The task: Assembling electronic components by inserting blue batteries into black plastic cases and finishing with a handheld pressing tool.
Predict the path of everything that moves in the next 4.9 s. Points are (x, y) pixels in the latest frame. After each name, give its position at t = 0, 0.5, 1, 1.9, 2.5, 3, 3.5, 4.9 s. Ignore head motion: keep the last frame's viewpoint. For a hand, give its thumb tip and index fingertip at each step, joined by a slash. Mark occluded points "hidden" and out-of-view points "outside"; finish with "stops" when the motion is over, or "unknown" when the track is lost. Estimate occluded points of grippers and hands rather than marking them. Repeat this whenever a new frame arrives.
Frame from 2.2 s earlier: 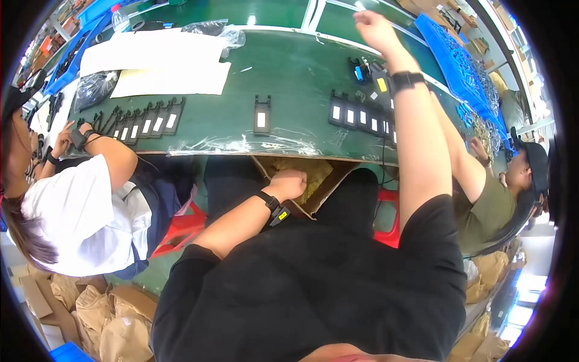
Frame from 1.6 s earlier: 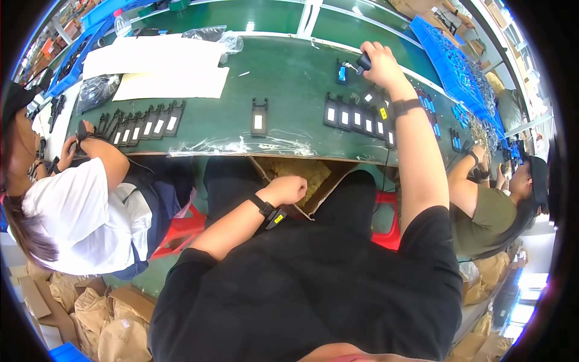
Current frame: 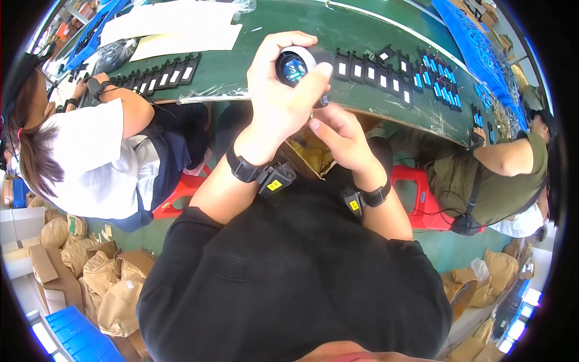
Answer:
round black display device with wired battery holder: (303, 68) (311, 80) (314, 80) (309, 75) (312, 73) (318, 47) outside hidden
black plastic case with white label: (265, 55) (265, 55) (265, 55) (265, 55) (265, 55) (265, 55) (265, 55) (278, 68)
left hand: (327, 69)/(312, 43) (314, 69)/(318, 54) (324, 77)/(321, 59) (320, 72)/(316, 51) (326, 71)/(322, 52) (330, 45)/(328, 24) outside (261, 73)/(259, 69)
right hand: (312, 126)/(316, 85) (321, 126)/(303, 123) (321, 128)/(305, 128) (324, 125)/(309, 119) (323, 121)/(309, 116) (325, 101)/(312, 90) (333, 92)/(329, 88) (266, 83)/(274, 38)

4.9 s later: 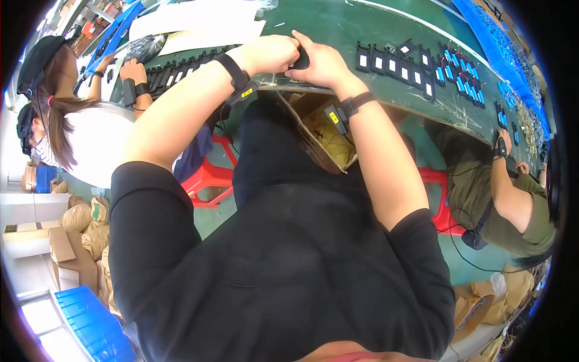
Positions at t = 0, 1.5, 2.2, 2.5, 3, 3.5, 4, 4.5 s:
black plastic case with white label: (300, 60) (384, 25) (388, 38) stops
left hand: (285, 65)/(283, 61) (330, 126)/(329, 126) (350, 144)/(354, 145) (363, 75)/(354, 39) (368, 77)/(354, 40) (368, 72)/(354, 42) (357, 74)/(353, 38) (361, 82)/(360, 50)
right hand: (290, 74)/(296, 32) (378, 33)/(389, 10) (422, 96)/(425, 86) (420, 110)/(425, 97) (425, 103)/(439, 95) (434, 72)/(436, 60) (443, 65)/(441, 49) (496, 73)/(506, 78)

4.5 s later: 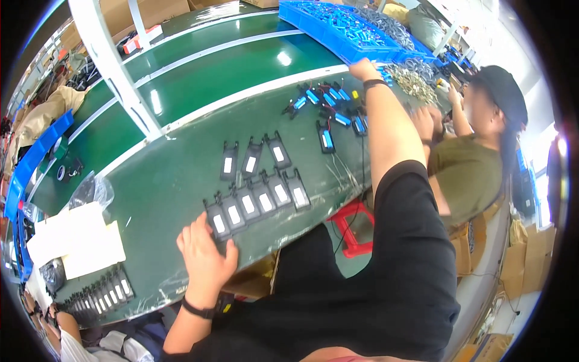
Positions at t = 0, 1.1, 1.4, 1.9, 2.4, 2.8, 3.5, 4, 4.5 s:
handful of blue batteries: hidden (356, 55) (334, 53) (319, 159) (310, 154) stops
blue cylindrical battery: hidden hidden hidden hidden hidden (353, 131) (278, 250) (250, 247) hidden
left hand: (227, 243)/(204, 213) (225, 243)/(205, 217) (227, 233)/(208, 212) (226, 229)/(207, 209) (224, 227)/(206, 208) (223, 227)/(204, 208) (293, 251)/(294, 234) (268, 256)/(248, 229) (204, 226)/(197, 224)
right hand: (350, 67)/(362, 60) (349, 54)/(356, 54) (322, 50)/(328, 49) (315, 166)/(309, 152) (327, 152)/(326, 141) (348, 129)/(343, 114) (300, 220)/(286, 204) (251, 250)/(242, 236) unknown

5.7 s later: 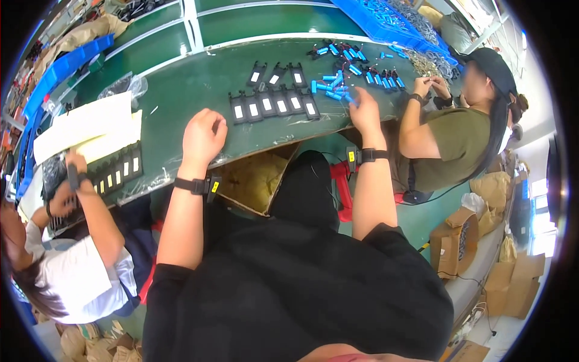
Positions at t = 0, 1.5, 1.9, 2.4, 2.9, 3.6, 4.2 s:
black plastic case with white label: (309, 107) (309, 107) (309, 107) (309, 107) (313, 109) (342, 98) (365, 94)
blue cylindrical battery: (350, 99) (295, 114) (318, 104) (314, 107) (315, 110) (342, 96) (366, 95)
round black display device with wired battery holder: hidden hidden hidden (277, 49) (277, 49) (277, 49) (283, 22)
left hand: (222, 122)/(220, 123) (292, 117)/(291, 114) (238, 106)/(233, 101) (241, 109)/(237, 105) (244, 112)/(240, 106) (244, 113)/(237, 103) (240, 105)/(238, 97)
right hand: (350, 104)/(354, 89) (301, 125)/(292, 108) (321, 114)/(316, 99) (318, 115)/(313, 101) (318, 124)/(317, 104) (341, 83)/(335, 71) (277, 31)/(294, 14)

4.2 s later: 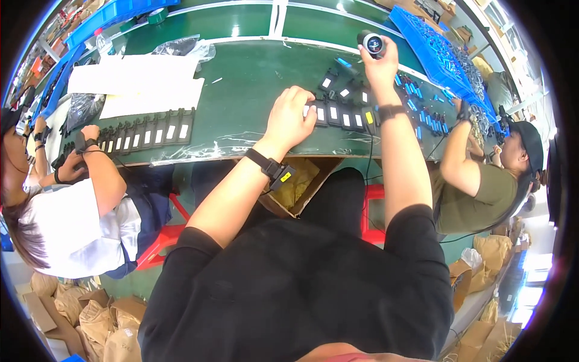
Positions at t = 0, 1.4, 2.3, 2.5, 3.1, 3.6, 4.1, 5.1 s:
round black display device with wired battery holder: (372, 43) (319, 125) (319, 128) (321, 128) (258, 8) (231, 5) (211, 17) (211, 17)
blue cylindrical battery: hidden hidden hidden hidden (388, 121) (387, 122) (403, 125) (364, 132)
left hand: (312, 107)/(312, 99) (321, 137)/(314, 102) (326, 145)/(316, 107) (324, 140)/(317, 105) (265, 9)/outside (239, 5)/outside (294, 51)/(297, 40) (348, 136)/(357, 133)
right hand: (360, 48)/(379, 38) (329, 153)/(311, 140) (331, 156)/(314, 145) (330, 156)/(315, 146) (383, 123)/(386, 114) (380, 126)/(383, 124) (405, 126)/(400, 123) (364, 148)/(364, 136)

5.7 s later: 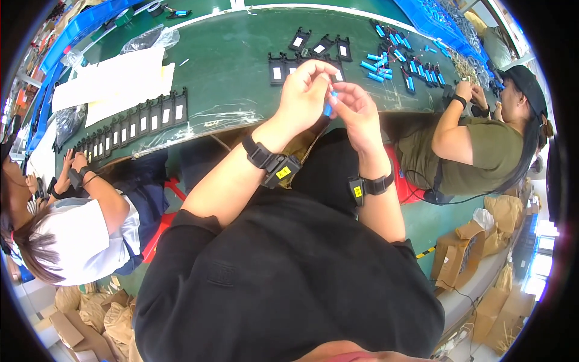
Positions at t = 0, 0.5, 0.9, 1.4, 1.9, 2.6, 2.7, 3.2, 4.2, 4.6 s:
black plastic case with white label: (338, 72) (338, 72) (338, 72) (338, 78) (389, 86) (394, 86) (402, 86) stops
blue cylindrical battery: (329, 103) (343, 74) (343, 76) (341, 79) (391, 91) (395, 87) (403, 87) stops
round black display device with wired battery holder: hidden hidden hidden hidden hidden (342, 21) (342, 21) (342, 21) (354, 61) (303, 74)
left hand: (324, 75)/(334, 71) (334, 43)/(337, 41) (339, 45)/(341, 43) (335, 48)/(338, 45) (329, 49)/(329, 44) (327, 47)/(330, 44) (326, 46)/(329, 44) (317, 36)/(319, 32) (366, 70)/(352, 20) (329, 87)/(305, 44)
right hand: (329, 98)/(330, 86) (341, 69)/(344, 65) (344, 70)/(345, 65) (341, 74)/(343, 70) (389, 94)/(392, 92) (377, 92)/(388, 89) (377, 89)/(393, 89) (356, 36)/(364, 26) (356, 83)/(375, 42) (325, 129)/(294, 123)

